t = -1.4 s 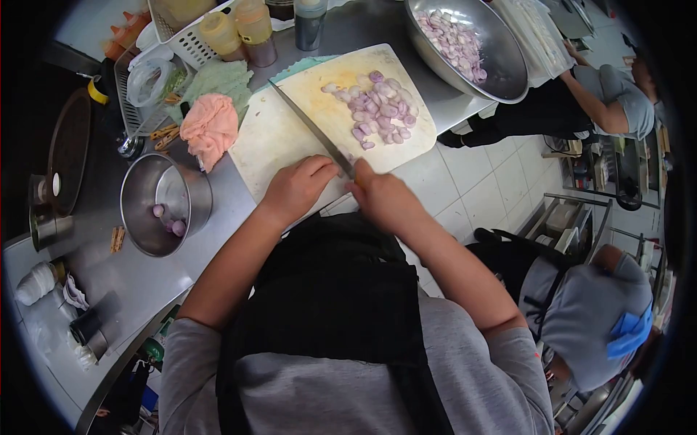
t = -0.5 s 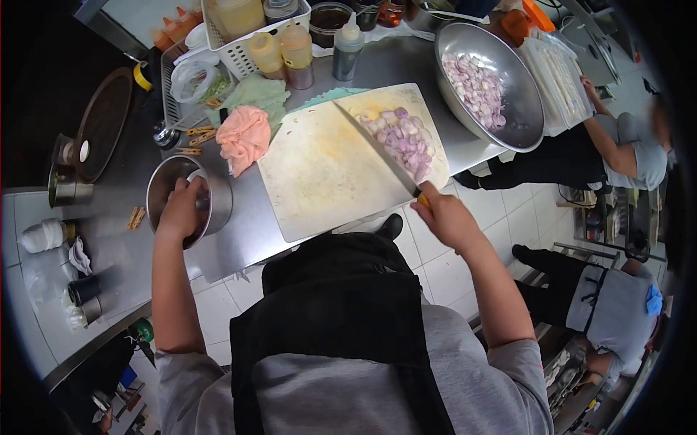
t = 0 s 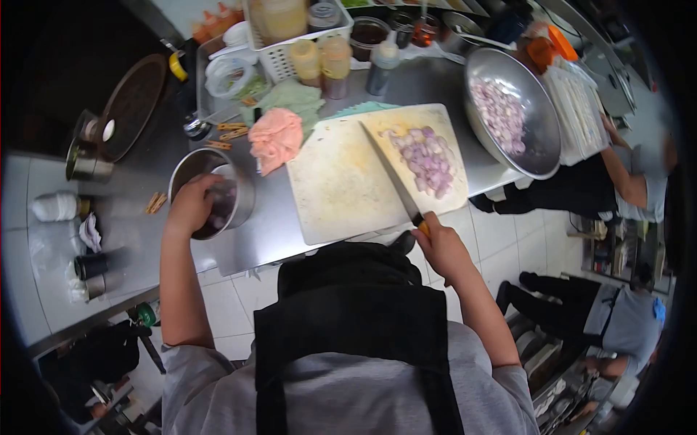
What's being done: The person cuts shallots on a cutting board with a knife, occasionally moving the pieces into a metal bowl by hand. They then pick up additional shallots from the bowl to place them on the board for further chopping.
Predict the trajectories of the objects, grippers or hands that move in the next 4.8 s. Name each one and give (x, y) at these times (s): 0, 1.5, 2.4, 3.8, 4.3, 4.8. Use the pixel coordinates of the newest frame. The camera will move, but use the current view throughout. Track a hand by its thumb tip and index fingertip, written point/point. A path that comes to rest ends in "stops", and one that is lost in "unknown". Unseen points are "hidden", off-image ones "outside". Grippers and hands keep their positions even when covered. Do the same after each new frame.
kitchen knife with yellow handle: (401, 190) (410, 215) (398, 172) (406, 215) (398, 209) (388, 204)
pale peeled shallot: hidden (251, 179) (370, 203) (376, 194) stops
purple peeled shallot: hidden (250, 199) (356, 216) hidden hidden hidden
left hand: (211, 196)/(218, 182) (241, 183)/(248, 165) (368, 208)/(371, 194) (371, 196)/(378, 186) (371, 195)/(378, 188) (365, 196)/(374, 191)
right hand: (414, 229)/(426, 222) (426, 245)/(432, 235) (420, 217)/(407, 172) (441, 270)/(423, 229) (429, 256)/(411, 218) (420, 252)/(401, 214)

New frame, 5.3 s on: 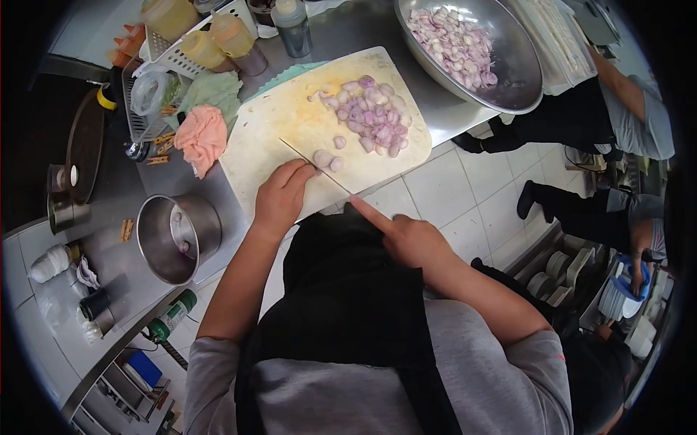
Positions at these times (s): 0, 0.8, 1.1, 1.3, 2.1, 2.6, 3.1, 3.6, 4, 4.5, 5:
kitchen knife with yellow handle: (338, 185) (329, 177) (320, 171) (329, 181) (326, 178) (336, 188) (334, 186) (332, 191) (339, 180) stops
purple peeled shallot: hidden hidden hidden hidden hidden hidden hidden (284, 190) (299, 177) (314, 173) (322, 173)
right hand: (390, 234)/(355, 196) (385, 228)/(347, 186) (368, 216)/(334, 177) (386, 231)/(349, 193) (376, 225)/(342, 185) (394, 242)/(357, 197) (385, 234)/(353, 197) (387, 233)/(353, 196) (388, 224)/(357, 182) (382, 227)/(353, 183) (382, 228)/(354, 184)

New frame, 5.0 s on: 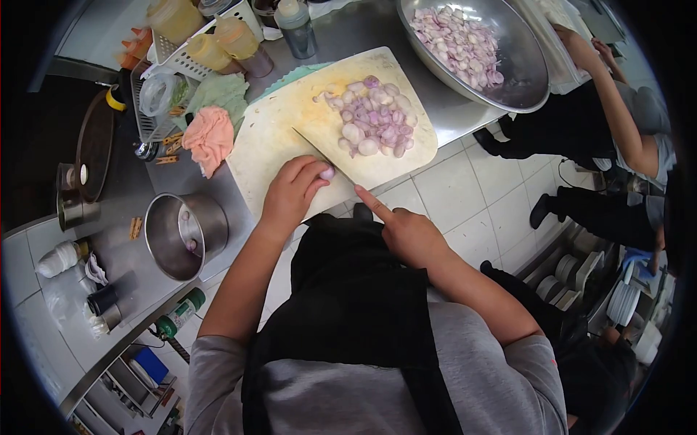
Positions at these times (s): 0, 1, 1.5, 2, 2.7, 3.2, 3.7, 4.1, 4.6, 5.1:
kitchen knife with yellow handle: (345, 176) (346, 183) (338, 176) (360, 151) (375, 158) (346, 193) (330, 181) (334, 184) stops
purple peeled shallot: (327, 173) (330, 180) (330, 179) (329, 175) (311, 175) stops
left hand: (326, 179)/(324, 163) (329, 182)/(329, 171) (328, 181)/(328, 172) (332, 176)/(329, 167) (306, 180)/(309, 164) (309, 181)/(316, 175) stops
right hand: (387, 228)/(359, 184) (399, 231)/(364, 192) (392, 225)/(357, 187) (403, 206)/(373, 163) (421, 213)/(390, 169) (408, 242)/(368, 205) (388, 223)/(348, 186) (394, 228)/(352, 192) (393, 234)/(352, 195) (395, 237)/(354, 201)

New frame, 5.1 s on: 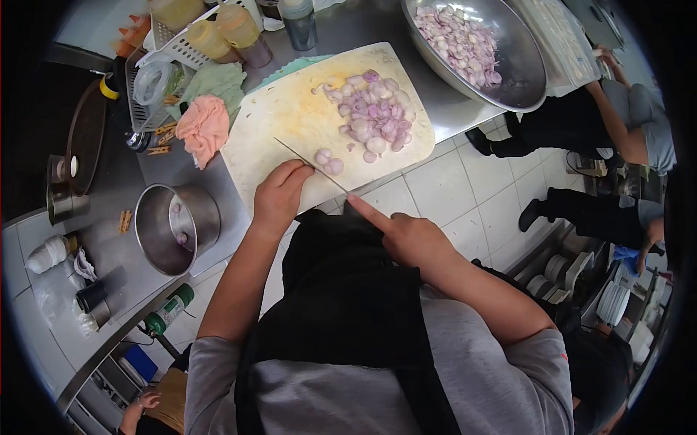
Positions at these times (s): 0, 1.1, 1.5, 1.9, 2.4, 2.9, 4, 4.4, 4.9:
kitchen knife with yellow handle: (333, 182) (339, 184) (322, 172) (346, 190) (365, 178) (360, 184) (358, 204) (356, 203) (335, 186)
right hand: (392, 231)/(352, 194) (397, 238)/(360, 197) (373, 218)/(339, 181) (404, 247)/(368, 202) (419, 239)/(388, 193) (416, 242)/(382, 196) (413, 258)/(380, 216) (412, 254)/(377, 214) (388, 231)/(353, 194)

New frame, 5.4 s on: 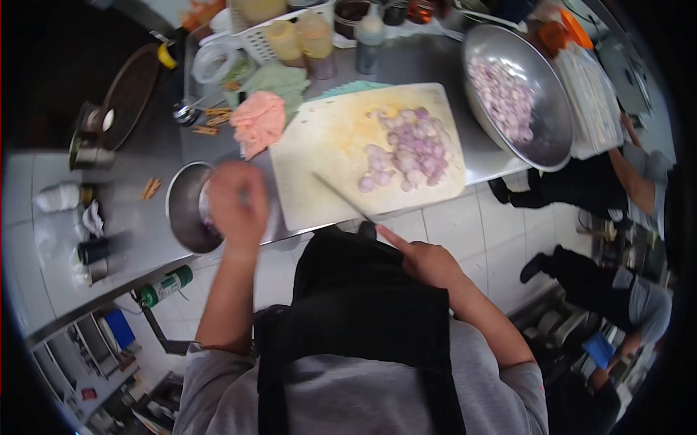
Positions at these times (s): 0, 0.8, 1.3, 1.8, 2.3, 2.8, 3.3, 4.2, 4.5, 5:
kitchen knife with yellow handle: (360, 213) (363, 191) (397, 184) (391, 184) (390, 202) (385, 196) (378, 192) (383, 208) (378, 196) (376, 197)
small purple peeled shallot: hidden hidden (225, 194) (357, 177) (363, 179) (363, 179) (362, 178) stops
left hand: (257, 171)/(253, 168) (227, 206)/(229, 175) (230, 204)/(230, 193) (360, 185)/(354, 170) (365, 182)/(362, 173) (361, 180)/(363, 172) (357, 180)/(362, 175) stops
right hand: (411, 260)/(381, 223) (403, 239)/(380, 196) (425, 233)/(410, 190) (418, 236)/(405, 189) (419, 262)/(403, 216) (414, 251)/(397, 207) (411, 248)/(392, 204) (415, 262)/(395, 219) (410, 249)/(392, 204) (409, 253)/(392, 207)

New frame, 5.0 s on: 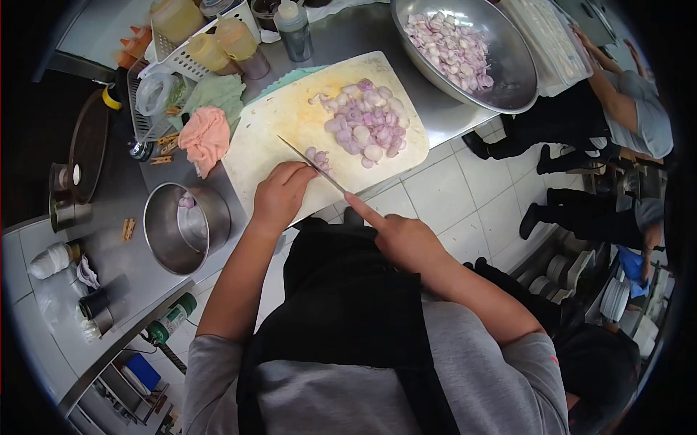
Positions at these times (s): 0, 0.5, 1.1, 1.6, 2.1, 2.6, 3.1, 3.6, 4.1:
left hand: (307, 174)/(312, 169) (304, 176)/(307, 169) (302, 179)/(296, 163) (309, 173)/(305, 165) stops

